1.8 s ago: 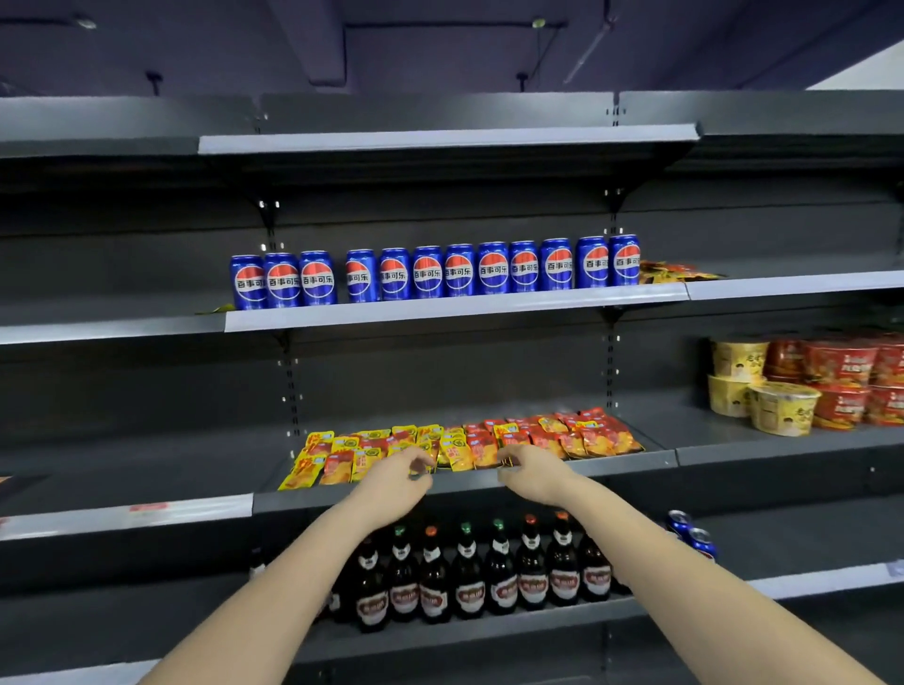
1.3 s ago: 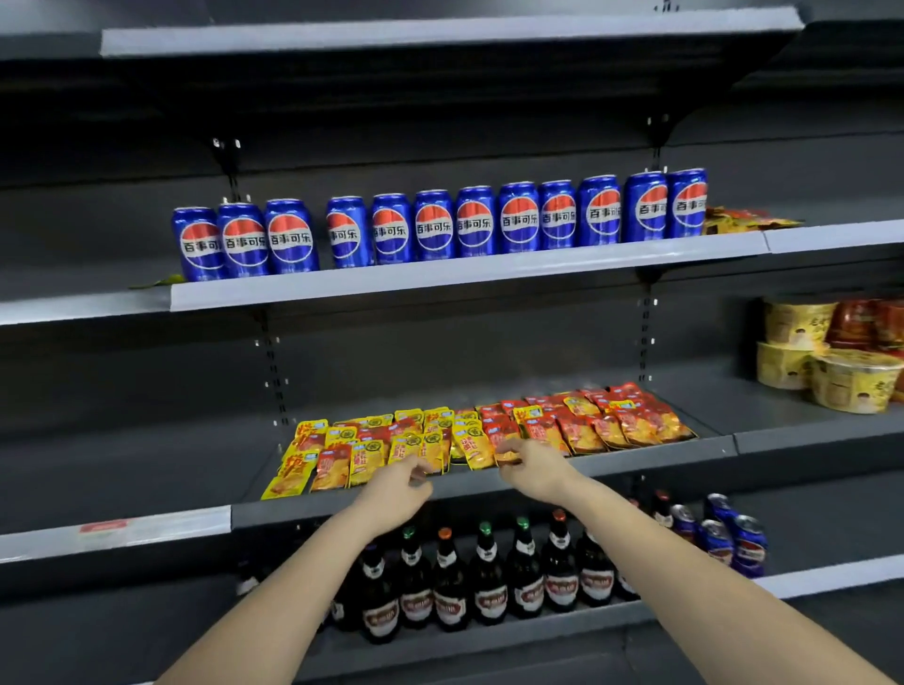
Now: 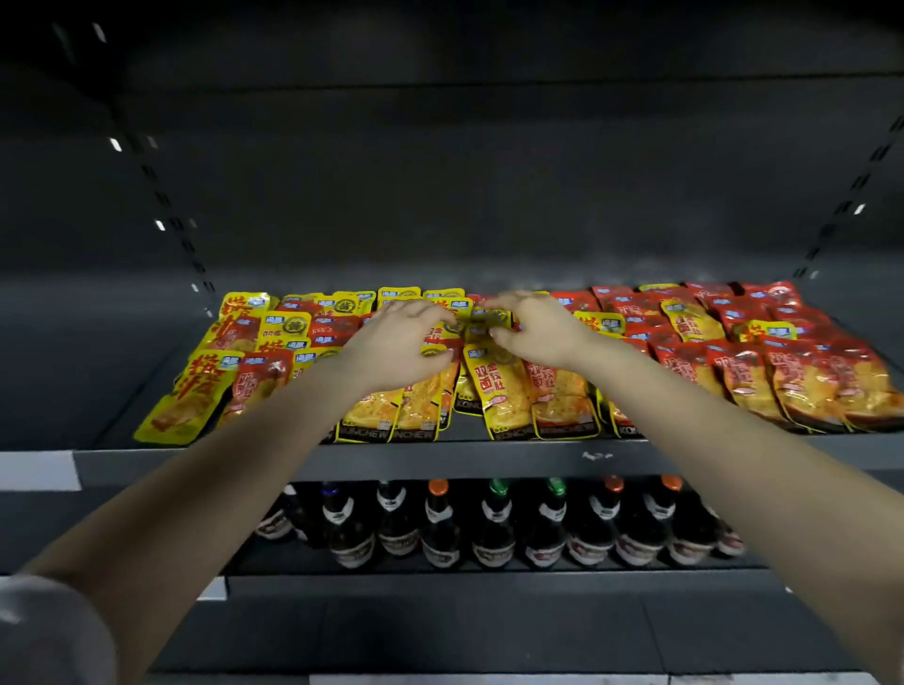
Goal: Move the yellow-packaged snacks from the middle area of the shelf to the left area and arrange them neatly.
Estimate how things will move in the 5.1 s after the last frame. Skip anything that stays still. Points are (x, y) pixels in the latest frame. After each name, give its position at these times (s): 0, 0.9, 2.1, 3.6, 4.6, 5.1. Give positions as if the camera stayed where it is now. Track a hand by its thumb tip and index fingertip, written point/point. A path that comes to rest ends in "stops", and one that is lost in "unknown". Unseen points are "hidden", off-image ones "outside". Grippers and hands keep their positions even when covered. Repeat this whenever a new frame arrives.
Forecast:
yellow tofu snack packet: (600, 325) hidden (602, 322) (501, 280) (193, 335) (176, 352)
left hand: (451, 351)/(453, 317) (536, 381)/(551, 322) (581, 305)/(583, 303) (499, 308)/(473, 275) (199, 375)/(181, 324) (186, 383)/(188, 338)
right hand: (493, 330)/(483, 304) (581, 321)/(552, 303) (629, 314)/(599, 297) (508, 291)/(503, 250) (209, 369)/(224, 307) (205, 368)/(228, 348)

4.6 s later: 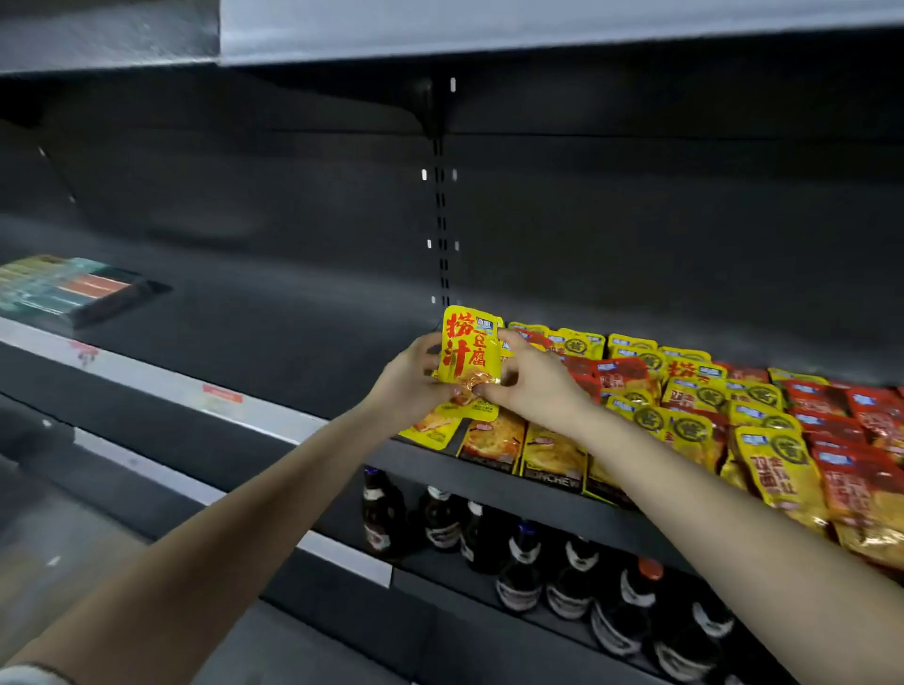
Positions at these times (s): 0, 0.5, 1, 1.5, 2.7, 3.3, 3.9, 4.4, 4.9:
yellow tofu snack packet: (470, 353) (447, 364) (429, 342) (418, 334) (434, 329) (432, 312) stops
yellow tofu snack packet: (438, 422) (438, 422) (438, 422) (438, 422) (438, 422) (436, 403) (425, 398) (405, 352) (412, 342)
left hand: (463, 389)/(451, 338) (443, 392)/(446, 350) (424, 356)/(434, 328) (412, 352)/(417, 313) (430, 335)/(440, 306) (441, 416)/(461, 350) (431, 413)/(447, 357) (413, 371)/(417, 314) (422, 359)/(431, 327)
right hand: (474, 386)/(490, 330) (459, 382)/(476, 366) (444, 348)/(446, 341) (429, 357)/(434, 331) (446, 344)/(448, 327) (436, 406)/(461, 363) (428, 407)/(448, 355) (414, 360)/(420, 307) (418, 349)/(434, 323)

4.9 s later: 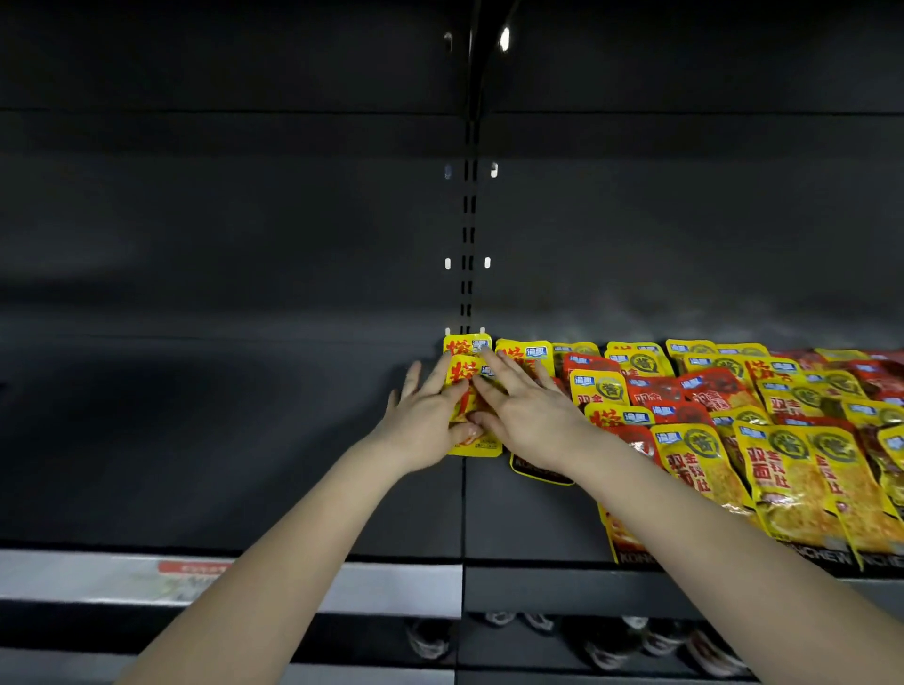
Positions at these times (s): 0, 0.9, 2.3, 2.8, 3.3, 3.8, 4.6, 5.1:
yellow tofu snack packet: (472, 405) (471, 412) (495, 406) stops
red Konchew snack packet: (537, 463) (537, 463) (538, 450) (534, 445) (647, 371) outside outside outside
left hand: (477, 421)/(467, 373) (481, 426)/(465, 377) (566, 485)/(563, 376) (550, 460)/(546, 364) (655, 378)/(673, 288) outside outside outside
right hand: (472, 410)/(473, 368) (475, 412)/(469, 372) (587, 465)/(579, 397) (554, 437)/(549, 355) (667, 371)/(679, 288) outside outside outside

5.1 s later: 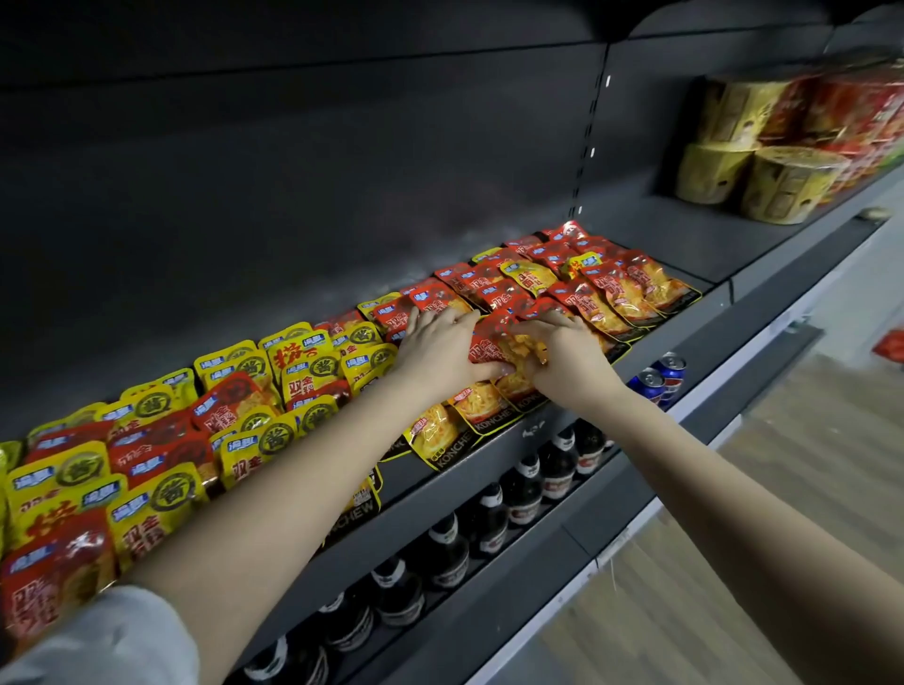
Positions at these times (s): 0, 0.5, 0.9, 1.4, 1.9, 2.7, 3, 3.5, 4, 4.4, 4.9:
red Konchew snack packet: (506, 350) (452, 346) hidden hidden hidden hidden hidden hidden hidden hidden hidden
yellow Konchew snack packet: (436, 431) (436, 431) (414, 411) (420, 410) (393, 428) stops
yellow tofu snack packet: (299, 349) (299, 349) (299, 349) (299, 349) (299, 349) (299, 349) (299, 349) (299, 349) (299, 349) (301, 348) (282, 314)
left hand: (514, 366)/(478, 303) (468, 352)/(441, 299) (386, 425)/(360, 350) (362, 368)/(366, 372) (313, 374)/(323, 373) (67, 460)/(64, 414) outside/(33, 385) (192, 364)/(219, 327) (263, 353)/(273, 327) (272, 348)/(282, 319) (239, 293)/(239, 273)
right hand: (526, 357)/(503, 324) (474, 345)/(464, 317) (385, 385)/(375, 342) (389, 387)/(386, 338) (356, 393)/(355, 356) (175, 438)/(169, 398) (168, 410)/(164, 368) (312, 347)/(300, 317) (341, 342)/(322, 316) (334, 328)/(324, 328) (310, 315)/(308, 298)

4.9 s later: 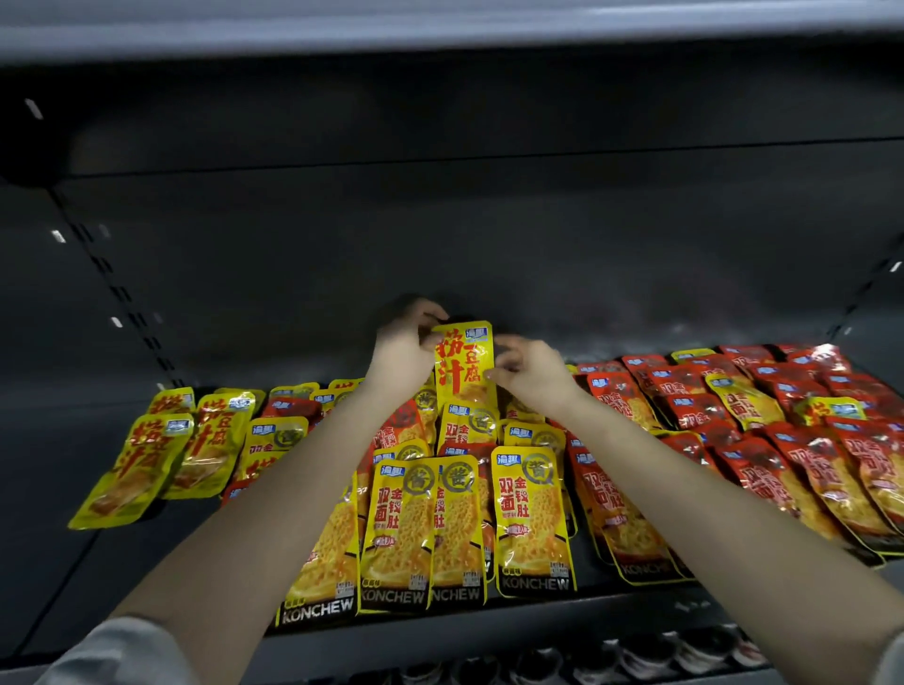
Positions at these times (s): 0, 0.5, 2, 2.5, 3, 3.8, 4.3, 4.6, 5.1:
yellow tofu snack packet: (463, 364) (388, 370) (36, 530) (37, 532) outside stops
yellow tofu snack packet: (215, 442) (215, 442) (215, 442) (215, 442) (218, 445) (131, 382) (93, 532) (110, 542) (106, 545)
left hand: (436, 334)/(442, 317) (375, 342)/(368, 308) (102, 475)/(125, 444) (155, 432)/(174, 403) (195, 443)/(208, 399) (127, 370)/(110, 296) (88, 530)/(101, 435) (98, 531)/(110, 453) (87, 529)/(102, 458)
right hand: (486, 370)/(489, 352) (420, 367)/(429, 320) (135, 503)/(168, 440) (230, 427)/(228, 392) (232, 409)/(235, 375) (177, 332)/(163, 316) (130, 475)/(126, 444) (133, 502)/(153, 454) (124, 503)/(157, 460)

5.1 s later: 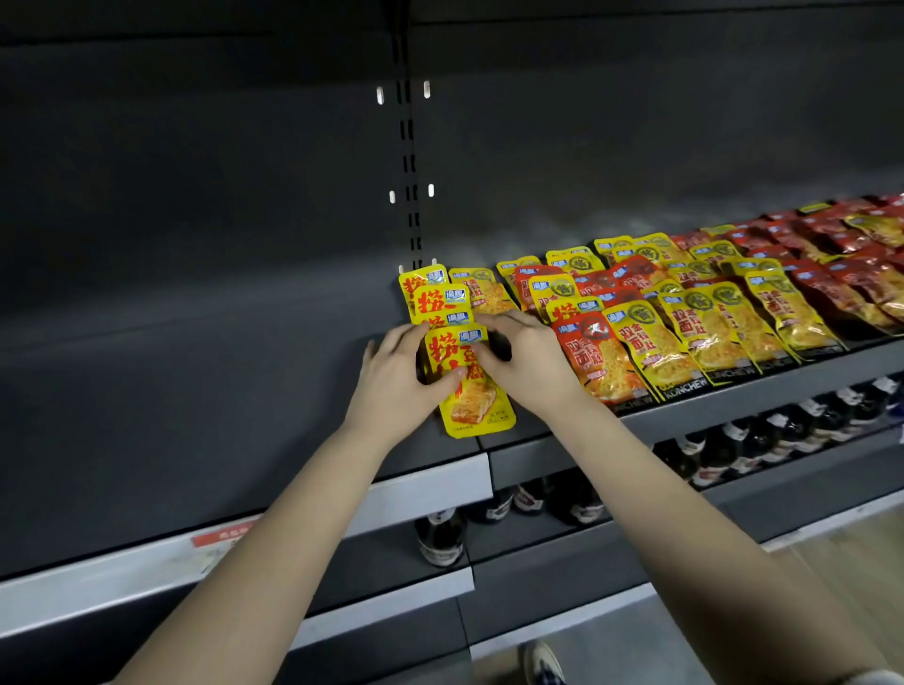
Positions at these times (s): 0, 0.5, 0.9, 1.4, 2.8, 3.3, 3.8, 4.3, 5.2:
yellow tofu snack packet: (575, 308) (575, 308) (575, 308) (575, 308) (575, 290) (544, 265) (526, 346) (520, 366) (520, 379)
left hand: (462, 364)/(427, 315) (468, 373)/(434, 319) (467, 370)/(431, 316) (463, 370)/(436, 325) (549, 271)/(550, 277) (498, 214)/(511, 212) (491, 296)/(493, 300) (484, 310)/(485, 316) (494, 298)/(488, 274)
right hand: (473, 345)/(475, 313) (470, 353)/(473, 319) (463, 359)/(473, 318) (463, 353)/(473, 311) (591, 271)/(587, 271) (559, 236)/(547, 206) (540, 316)/(525, 280) (535, 339)/(527, 295) (522, 287)/(509, 261)

